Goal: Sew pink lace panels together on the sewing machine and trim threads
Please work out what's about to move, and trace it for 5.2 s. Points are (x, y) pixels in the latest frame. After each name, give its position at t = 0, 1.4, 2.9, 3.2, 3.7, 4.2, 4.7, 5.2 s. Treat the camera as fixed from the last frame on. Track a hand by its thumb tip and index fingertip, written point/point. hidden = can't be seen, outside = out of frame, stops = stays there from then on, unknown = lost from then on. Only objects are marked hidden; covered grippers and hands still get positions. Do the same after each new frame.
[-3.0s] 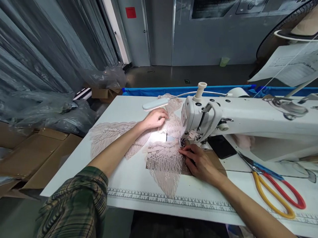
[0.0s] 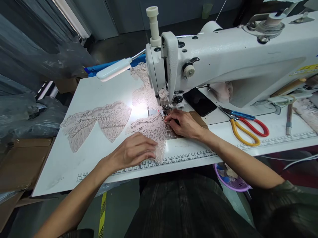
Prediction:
left hand: (155, 154)/(157, 150) (149, 119)/(146, 114) (153, 156)/(155, 157) (153, 155)/(154, 154) (152, 152)/(154, 154) (155, 154)/(155, 155) (156, 154)/(155, 156) (160, 129)/(164, 124)
right hand: (171, 121)/(165, 123) (171, 125)/(165, 125) (169, 122)/(160, 121) (172, 124)/(161, 123) (171, 125)/(162, 127) (172, 125)/(162, 126) (172, 132)/(161, 133) (172, 132)/(160, 133)

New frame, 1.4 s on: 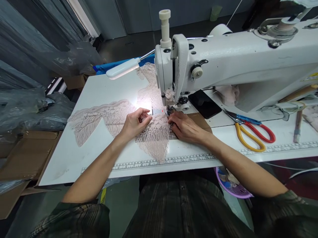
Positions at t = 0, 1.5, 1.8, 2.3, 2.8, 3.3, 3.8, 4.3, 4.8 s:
left hand: (152, 118)/(150, 114) (155, 155)/(157, 156) (155, 153)/(156, 152) (154, 150)/(156, 153) (157, 153)/(157, 154) (158, 153)/(157, 155) (164, 129)/(168, 124) (164, 127)/(166, 121) (165, 124)/(168, 117)
right hand: (175, 125)/(168, 125) (172, 123)/(164, 121) (175, 125)/(164, 123) (175, 125)/(165, 127) (176, 126)/(165, 126) (175, 132)/(164, 132) (175, 133)/(163, 133) (174, 133)/(165, 133) (175, 130)/(166, 129)

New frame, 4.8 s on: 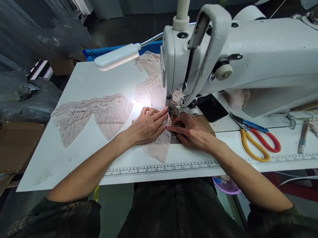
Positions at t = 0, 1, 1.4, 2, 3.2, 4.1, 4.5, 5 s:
pink lace panel: (157, 138) (157, 137) (157, 136) (157, 127) (156, 121) stops
left hand: (166, 127)/(169, 118) (166, 126)/(168, 117) (166, 131)/(169, 124) (168, 123)/(168, 114) (162, 142)/(158, 143) (162, 134)/(168, 135) (165, 136)/(169, 136) (168, 140)/(169, 139)
right hand: (176, 134)/(166, 132) (176, 133)/(167, 131) (177, 133)/(167, 129) (176, 125)/(167, 120) (182, 123)/(174, 121) (176, 140)/(169, 141) (182, 135)/(174, 139) (180, 130)/(168, 129)

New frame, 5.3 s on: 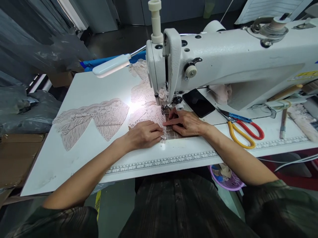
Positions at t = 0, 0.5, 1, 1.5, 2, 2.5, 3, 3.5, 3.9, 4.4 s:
pink lace panel: (151, 120) (150, 117) (149, 116) (148, 111) (148, 112) (149, 113) (147, 112) (146, 109) (146, 107) (145, 105)
left hand: (163, 136)/(164, 135) (160, 133)/(162, 134) (161, 128)/(164, 127) (160, 125)/(163, 123) (161, 125)/(161, 127) (161, 126)/(163, 126) (162, 132)/(164, 129) (162, 130)/(164, 126) (161, 128)/(163, 122) (161, 127)/(162, 118)
right hand: (173, 127)/(163, 127) (171, 125)/(163, 123) (171, 123)/(162, 118) (173, 119)/(165, 114) (176, 115)/(171, 117) (174, 117)/(167, 116) (171, 125)/(162, 122) (170, 123)/(162, 117) stops

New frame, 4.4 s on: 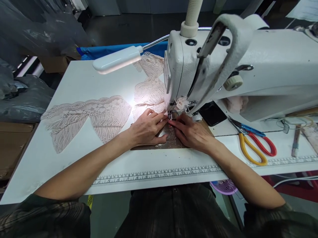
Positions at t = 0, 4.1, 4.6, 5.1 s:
pink lace panel: (151, 107) (150, 91) stops
pink lace panel: (88, 116) (134, 141) (147, 142) (145, 157)
left hand: (168, 134)/(168, 123) (155, 172)/(155, 164) (130, 126)/(130, 123) (155, 152)/(156, 154)

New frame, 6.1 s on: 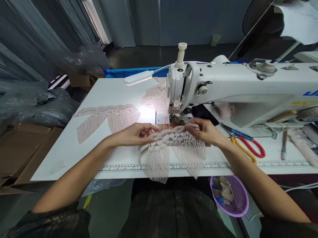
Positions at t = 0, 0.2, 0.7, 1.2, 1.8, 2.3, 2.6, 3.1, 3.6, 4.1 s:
pink lace panel: (174, 145) (173, 139) (174, 138) (157, 146) (156, 141) (155, 142) (155, 141) (158, 141) stops
left hand: (156, 141)/(160, 135) (150, 129)/(152, 124) (165, 149)/(171, 136) (158, 139)/(156, 125) (156, 135)/(150, 120) (155, 134)/(150, 121) (155, 134)/(151, 121) (159, 136)/(156, 122) (159, 132)/(154, 120) (158, 134)/(153, 122)
right hand: (185, 128)/(188, 131) (186, 122)/(190, 125) (188, 129)/(195, 130) (169, 128)/(166, 126) (173, 133)/(167, 128) (173, 134)/(166, 130) (174, 134)/(166, 130) (174, 135)/(169, 134) (176, 134)/(168, 129) (174, 135)/(167, 130)

